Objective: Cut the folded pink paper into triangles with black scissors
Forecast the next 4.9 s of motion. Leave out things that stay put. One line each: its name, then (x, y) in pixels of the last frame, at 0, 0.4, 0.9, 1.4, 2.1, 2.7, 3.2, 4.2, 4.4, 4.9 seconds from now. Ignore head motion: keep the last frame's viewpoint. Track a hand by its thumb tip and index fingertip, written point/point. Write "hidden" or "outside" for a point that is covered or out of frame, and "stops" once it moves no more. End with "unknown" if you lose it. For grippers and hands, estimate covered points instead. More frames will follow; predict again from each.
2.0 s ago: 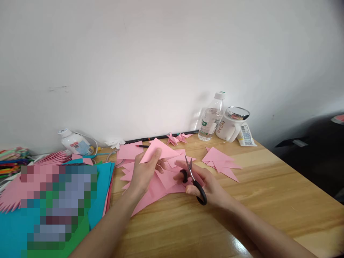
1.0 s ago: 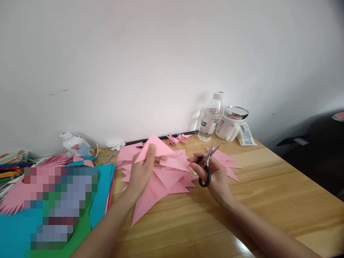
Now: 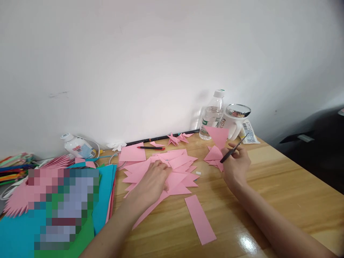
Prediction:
black-handled scissors: (232, 150) (230, 151) (205, 162) (210, 162) (208, 163) (205, 164) (206, 164) (192, 188) stops
small pink paper triangle: (218, 136) (212, 148) (218, 147) stops
large folded pink paper: (164, 188) (164, 188) (165, 181) (165, 150) (180, 152) (180, 152) (180, 151) (172, 152) (173, 152) (174, 150)
left hand: (164, 184)/(177, 177) (162, 184)/(177, 181) (163, 165)/(160, 172) (154, 145)/(152, 144) (179, 164)/(179, 171) (168, 154)/(170, 162) (175, 160)/(177, 168) (176, 162)/(176, 165) stops
right hand: (221, 150)/(228, 145) (217, 149)/(223, 145) (193, 161)/(194, 154) (197, 159)/(199, 151) (194, 164)/(199, 161) (190, 169)/(200, 166) (191, 168)/(198, 166) (184, 202)/(179, 188) (185, 202)/(183, 191) (185, 202)/(183, 192)

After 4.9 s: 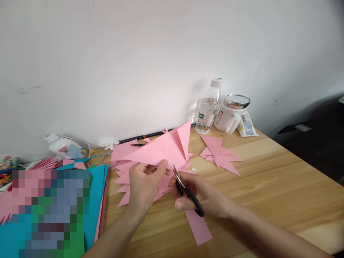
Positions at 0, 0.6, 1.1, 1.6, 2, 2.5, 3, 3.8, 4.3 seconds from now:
right hand: (177, 208)/(176, 195) (178, 208)/(173, 192) (177, 209)/(175, 194) (174, 206)/(176, 193) (174, 202)/(176, 192) stops

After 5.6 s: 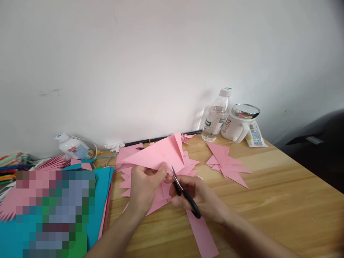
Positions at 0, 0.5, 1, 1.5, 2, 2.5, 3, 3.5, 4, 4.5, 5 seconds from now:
large folded pink paper: (161, 156) (163, 155) (163, 156) (164, 156) (164, 156) (165, 155) (168, 157) stops
left hand: (166, 166)/(169, 173) (168, 167)/(171, 176) (169, 168)/(171, 176) (169, 166)/(171, 174) (169, 167)/(171, 173) (169, 167)/(171, 172) (172, 170)/(173, 177) (171, 171)/(172, 178) (175, 171)/(175, 178) stops
right hand: (172, 209)/(167, 187) (172, 209)/(170, 194) (172, 210)/(172, 195) (171, 205)/(171, 198) (171, 204)/(171, 199) (170, 204)/(173, 200) (170, 206)/(175, 192) (171, 205)/(176, 193) stops

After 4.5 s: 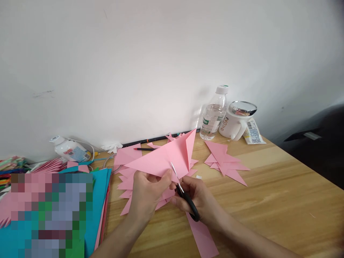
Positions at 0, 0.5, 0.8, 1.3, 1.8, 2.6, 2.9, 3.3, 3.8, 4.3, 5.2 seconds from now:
large folded pink paper: (167, 158) (167, 158) (167, 158) (167, 160) (172, 163) (171, 162) stops
left hand: (172, 171)/(174, 180) (173, 172)/(173, 180) (161, 157)/(166, 178) (167, 162)/(168, 180) (169, 164)/(168, 185) (166, 163)/(165, 183) (165, 163)/(165, 184) (165, 163)/(164, 185) (164, 163)/(164, 180) (164, 163)/(165, 183) (165, 163)/(165, 180)
right hand: (169, 205)/(174, 195) (169, 205)/(174, 195) (169, 203)/(174, 194) (168, 209)/(174, 194) (170, 211)/(174, 200) (170, 210)/(179, 201) (170, 212)/(177, 200) (170, 212)/(180, 201) (170, 208)/(180, 199) (170, 206)/(186, 199) (169, 204)/(181, 198)

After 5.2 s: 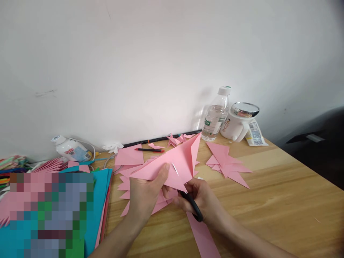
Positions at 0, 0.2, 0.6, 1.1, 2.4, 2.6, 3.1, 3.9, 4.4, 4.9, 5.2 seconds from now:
black-handled scissors: (186, 193) (185, 194) (186, 194) (187, 194) (187, 194) (190, 193) (187, 186) stops
left hand: (167, 164)/(167, 181) (169, 166)/(168, 184) (175, 170)/(172, 194) (173, 167)/(171, 192) (171, 169)/(165, 185) (172, 171)/(164, 192) (170, 168)/(165, 187) (171, 164)/(167, 190) (171, 166)/(167, 193) stops
right hand: (171, 206)/(183, 200) (170, 208)/(181, 198) (172, 207)/(175, 197) (172, 204)/(178, 200) (174, 214)/(179, 190) (176, 220)/(177, 189) (177, 206)/(175, 180) (176, 201)/(181, 183) (178, 200)/(177, 174) (176, 201)/(171, 183) (177, 201)/(171, 186)

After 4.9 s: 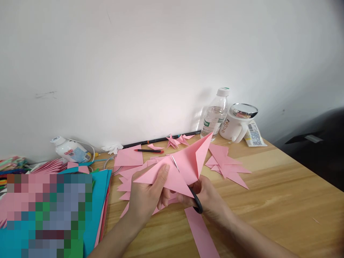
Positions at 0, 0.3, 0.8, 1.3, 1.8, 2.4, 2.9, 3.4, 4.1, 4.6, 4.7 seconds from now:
black-handled scissors: (188, 186) (188, 186) (188, 186) (189, 186) (189, 186) (189, 185) (188, 179) (198, 174) (202, 173) stops
large folded pink paper: (173, 170) (173, 170) (172, 171) (172, 170) (172, 170) (169, 174) (167, 175) (169, 169) (168, 166) stops
left hand: (171, 167)/(166, 193) (171, 167)/(167, 194) (168, 167)/(168, 193) (167, 167)/(166, 195) (169, 168)/(168, 195) (172, 170)/(166, 195) (170, 168)/(165, 188) (167, 163)/(165, 184) (160, 162)/(162, 179) (161, 162)/(162, 180) (163, 163)/(163, 180)
right hand: (175, 202)/(170, 184) (176, 202)/(171, 187) (175, 202)/(185, 197) (175, 203)/(187, 194) (175, 203)/(190, 195) (174, 201)/(189, 192) (178, 186)/(184, 181) (185, 175)/(190, 167) (187, 175)/(193, 166) stops

